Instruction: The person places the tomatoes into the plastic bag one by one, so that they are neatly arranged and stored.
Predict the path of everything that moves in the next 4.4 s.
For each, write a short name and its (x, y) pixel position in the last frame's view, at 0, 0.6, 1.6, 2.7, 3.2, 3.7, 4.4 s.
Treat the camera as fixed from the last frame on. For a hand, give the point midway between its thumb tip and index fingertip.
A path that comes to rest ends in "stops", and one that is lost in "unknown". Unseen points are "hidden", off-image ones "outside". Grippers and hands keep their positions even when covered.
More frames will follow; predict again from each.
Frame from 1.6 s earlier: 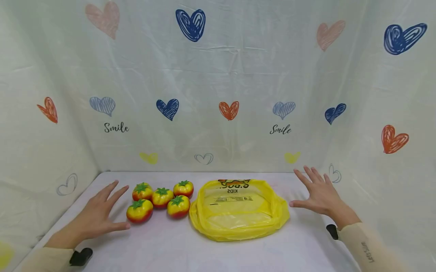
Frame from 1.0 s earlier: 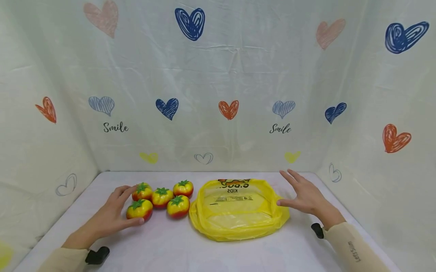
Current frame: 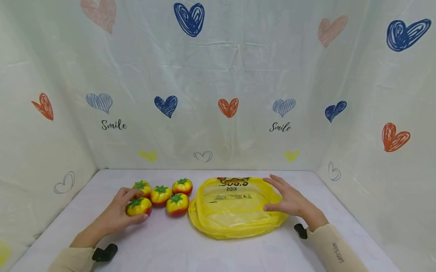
yellow-red tomato: (139, 208) (138, 208) (138, 209) (143, 204) (153, 203) (175, 201) (205, 197)
left hand: (142, 206) (141, 209) (140, 210) (145, 206) (156, 206) (177, 202) (208, 201)

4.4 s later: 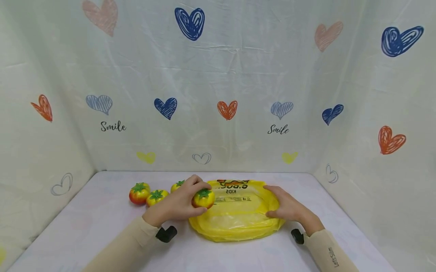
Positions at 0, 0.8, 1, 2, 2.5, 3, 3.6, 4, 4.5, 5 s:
yellow-red tomato: (204, 199) (229, 195) (234, 194) (251, 191) (254, 195) (255, 196) (255, 196) (254, 193) (252, 193) (251, 195)
left hand: (207, 202) (232, 198) (237, 197) (254, 195) (257, 199) (258, 200) (259, 199) (258, 196) (254, 194) (244, 202)

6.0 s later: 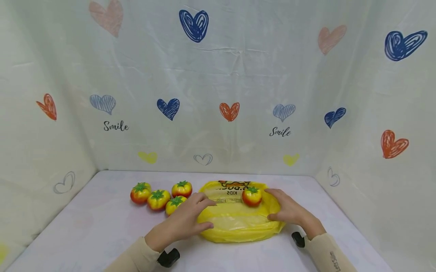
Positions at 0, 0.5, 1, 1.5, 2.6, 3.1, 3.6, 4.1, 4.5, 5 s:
left hand: (212, 218) (198, 215) (179, 204) (159, 194) (139, 190) (139, 192) (138, 193) (138, 193) (138, 193) (137, 190)

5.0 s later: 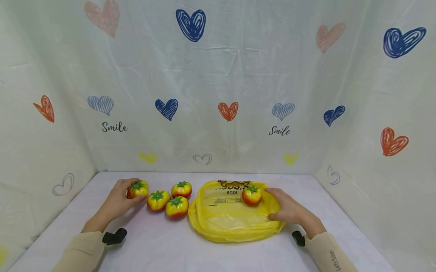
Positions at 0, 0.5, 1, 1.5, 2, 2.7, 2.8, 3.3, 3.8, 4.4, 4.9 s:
yellow-red tomato: (138, 190) (141, 187) (149, 186) (160, 187) (170, 191) (189, 196) (192, 197) (210, 199) (223, 197) (229, 196) (234, 196)
left hand: (137, 191) (139, 187) (148, 186) (159, 189) (171, 193) (191, 199) (195, 200) (213, 202) (226, 199) (232, 198) (236, 198)

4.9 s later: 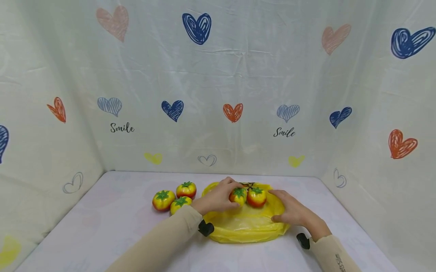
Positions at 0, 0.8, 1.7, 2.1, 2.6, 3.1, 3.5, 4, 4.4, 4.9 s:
left hand: (240, 199) (238, 199) (237, 198) (236, 198) (228, 198) (211, 199) (201, 199) (187, 197) (169, 194) (159, 194)

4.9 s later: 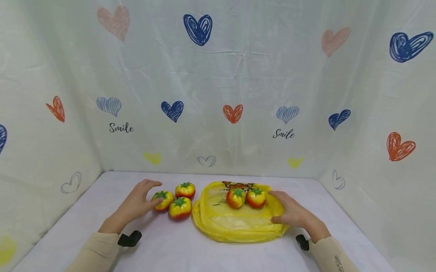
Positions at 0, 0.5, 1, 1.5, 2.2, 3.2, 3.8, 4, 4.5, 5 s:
yellow-red tomato: (162, 200) (162, 200) (163, 200) (163, 200) (163, 199) (162, 193) (166, 195) (168, 195) (170, 195) (177, 196)
left hand: (158, 194) (160, 198) (161, 201) (161, 202) (159, 201) (159, 194) (164, 197) (165, 197) (169, 197) (176, 198)

